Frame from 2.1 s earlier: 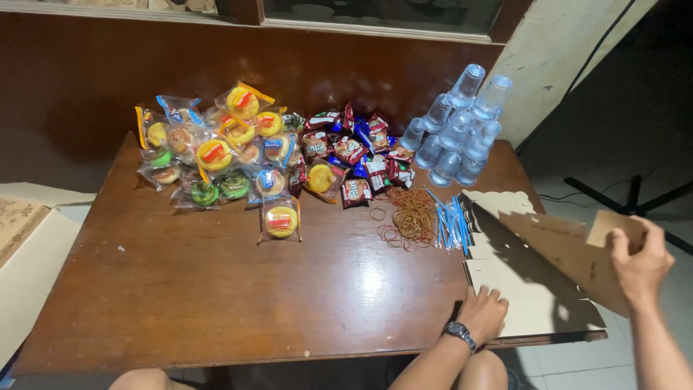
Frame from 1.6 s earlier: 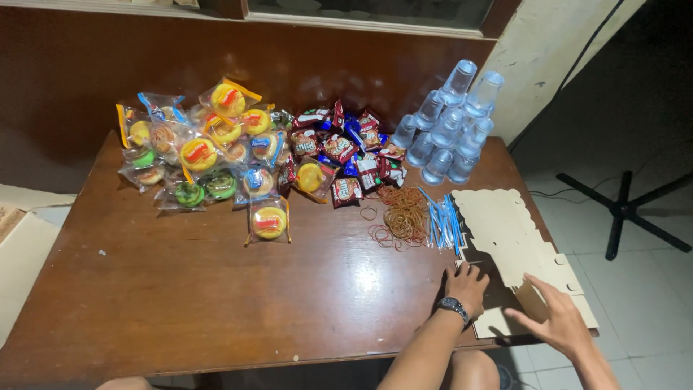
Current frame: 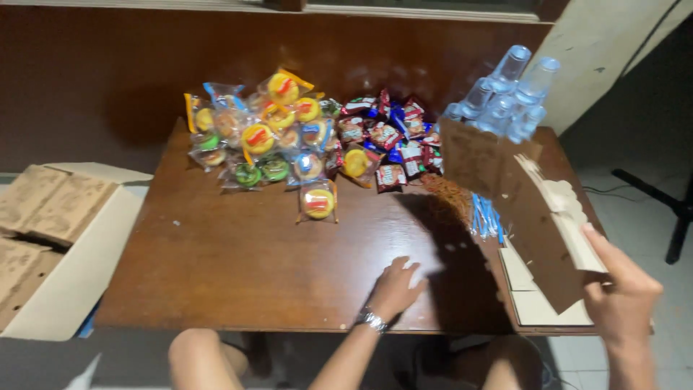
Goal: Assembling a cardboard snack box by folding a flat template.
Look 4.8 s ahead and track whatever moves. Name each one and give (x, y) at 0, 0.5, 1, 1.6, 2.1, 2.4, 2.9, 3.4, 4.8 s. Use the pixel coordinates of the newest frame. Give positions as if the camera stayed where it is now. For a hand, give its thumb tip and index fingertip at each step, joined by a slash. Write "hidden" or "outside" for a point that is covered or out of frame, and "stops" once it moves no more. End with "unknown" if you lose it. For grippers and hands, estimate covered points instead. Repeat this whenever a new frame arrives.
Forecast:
flat cardboard snack box template: (525, 206) (367, 274) (360, 270) (359, 269) (357, 270) (354, 272) (352, 267) stops
left hand: (425, 282)/(418, 265) (315, 293)/(311, 276) (309, 318)/(300, 292) (333, 340)/(335, 313) (332, 340)/(340, 310) (332, 345)/(334, 316) (310, 326)/(313, 314) (295, 307)/(284, 287) (340, 344)/(348, 313)
right hand: (600, 284)/(587, 231) (360, 335)/(346, 310) (356, 336)/(341, 313) (374, 341)/(368, 314) (390, 339)/(375, 314) (392, 341)/(379, 321) (412, 322)/(402, 312) (406, 303)/(427, 280) (344, 346)/(346, 314)

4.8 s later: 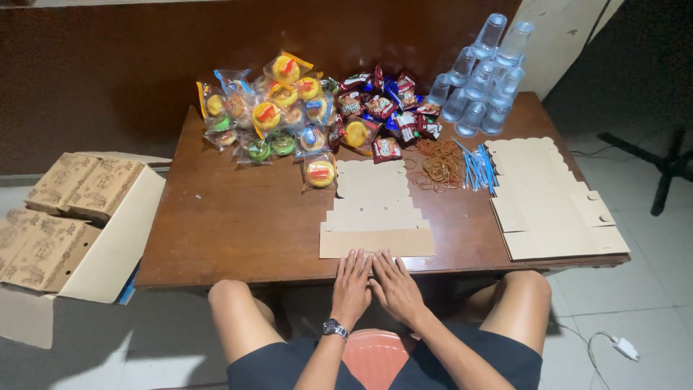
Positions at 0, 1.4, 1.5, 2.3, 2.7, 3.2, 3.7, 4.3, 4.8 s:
flat cardboard snack box template: (375, 214) (374, 214) (374, 214) (373, 213) (374, 213) (373, 213) (372, 214) (373, 217) (373, 231)
left hand: (366, 284)/(372, 256) (369, 282)/(372, 257) (370, 282)/(372, 257) (382, 291)/(383, 256) (367, 288)/(364, 258) (354, 276)/(354, 259) (350, 268)/(343, 242) (346, 262)/(341, 246) (328, 276)/(332, 262)
right hand: (369, 283)/(370, 256) (399, 267)/(401, 246) (391, 271)/(390, 250) (390, 272)/(388, 251) (390, 272)/(388, 251) (390, 270)/(389, 253) (401, 262)/(400, 236) (416, 260)/(405, 239) (424, 260)/(418, 247)

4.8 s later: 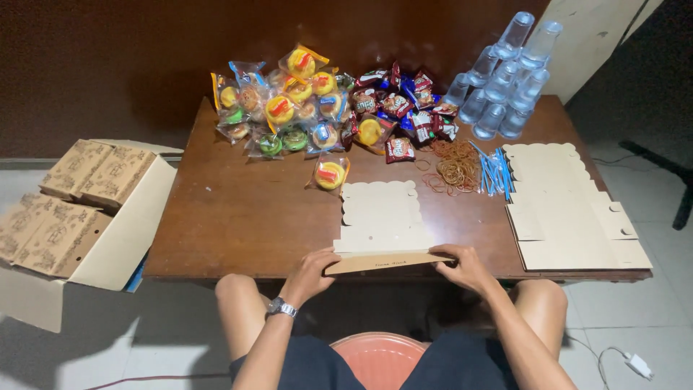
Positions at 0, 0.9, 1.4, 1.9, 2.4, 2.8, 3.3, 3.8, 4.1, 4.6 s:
left hand: (336, 276)/(341, 262) (335, 247)/(327, 235) (378, 268)/(386, 250) (377, 268)/(386, 250) (378, 265)/(386, 249) (376, 266)/(386, 250) (378, 265)/(386, 249) (415, 274)/(406, 255) (403, 273)/(394, 255) (362, 269)/(354, 255)
right hand: (435, 264)/(430, 251) (433, 244)/(445, 223) (431, 247)/(427, 238) (379, 272)/(383, 252) (403, 272)/(403, 255) (428, 269)/(428, 254) (403, 275)/(404, 250) (408, 276)/(404, 249) (403, 275)/(404, 248) (401, 273)/(404, 248)

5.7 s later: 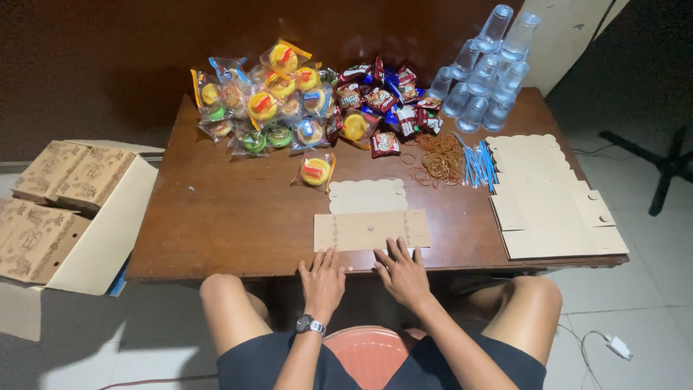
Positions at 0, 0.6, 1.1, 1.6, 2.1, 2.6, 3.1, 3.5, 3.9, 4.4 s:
left hand: (342, 268)/(338, 252) (346, 262)/(340, 255) (339, 241)/(344, 241) (342, 221)/(363, 191) (338, 227)/(369, 187) (340, 223)/(374, 183) (342, 223)/(364, 193) (346, 224)/(357, 203) stops
right hand: (375, 265)/(375, 251) (413, 252)/(413, 252) (408, 225)/(403, 213) (398, 224)/(370, 189) (408, 231)/(369, 181) (409, 231)/(373, 184) (407, 242)/(378, 193) (407, 239)/(381, 198) (387, 220)/(360, 197) (410, 228)/(388, 191)

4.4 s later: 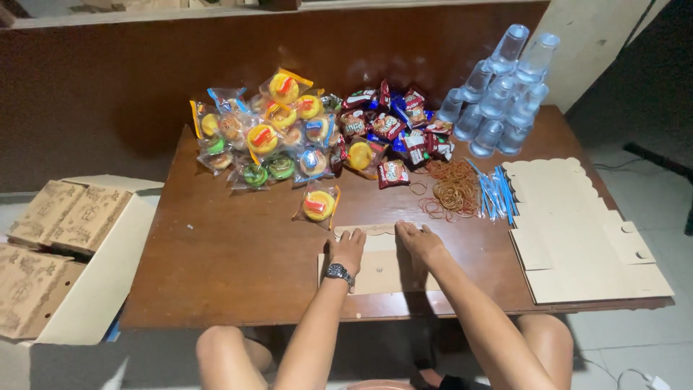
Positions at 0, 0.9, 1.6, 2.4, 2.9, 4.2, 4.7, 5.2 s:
flat cardboard snack box template: (376, 260) (380, 259) (377, 260) (376, 262) (376, 261) (376, 259) (375, 261) (377, 274)
left hand: (347, 260)/(364, 236) (394, 251)/(387, 229) (361, 264)/(344, 231) (360, 274)/(345, 233) (358, 276)/(345, 234) (351, 274)/(345, 257) (336, 319)/(350, 303) (361, 328)/(359, 313)
right hand: (421, 266)/(397, 225) (419, 276)/(396, 228) (422, 281)/(392, 227) (423, 271)/(388, 229) (390, 237)/(390, 227) (386, 228)/(384, 224) (385, 215)/(381, 215) (395, 238)/(395, 248)

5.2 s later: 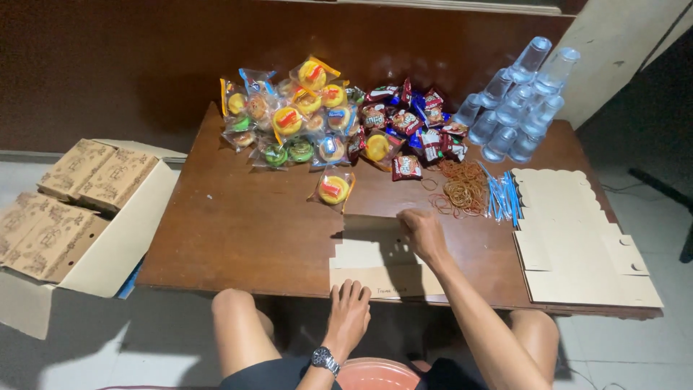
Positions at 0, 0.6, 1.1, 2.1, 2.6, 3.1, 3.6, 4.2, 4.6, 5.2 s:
left hand: (366, 308)/(366, 293) (369, 306)/(368, 291) (382, 255)/(376, 230) (377, 253)/(369, 229) (380, 251)/(369, 227) (418, 246)/(410, 228) (388, 246)/(379, 228) (366, 251)/(358, 231) stops
right hand: (408, 225)/(409, 234) (400, 272)/(397, 261) (399, 276)/(398, 261) (373, 245)/(382, 226) (390, 243)/(408, 224) (399, 254)/(408, 225) (391, 247)/(408, 225) (378, 245)/(381, 226) (362, 244)/(369, 227) (386, 265)/(397, 233)

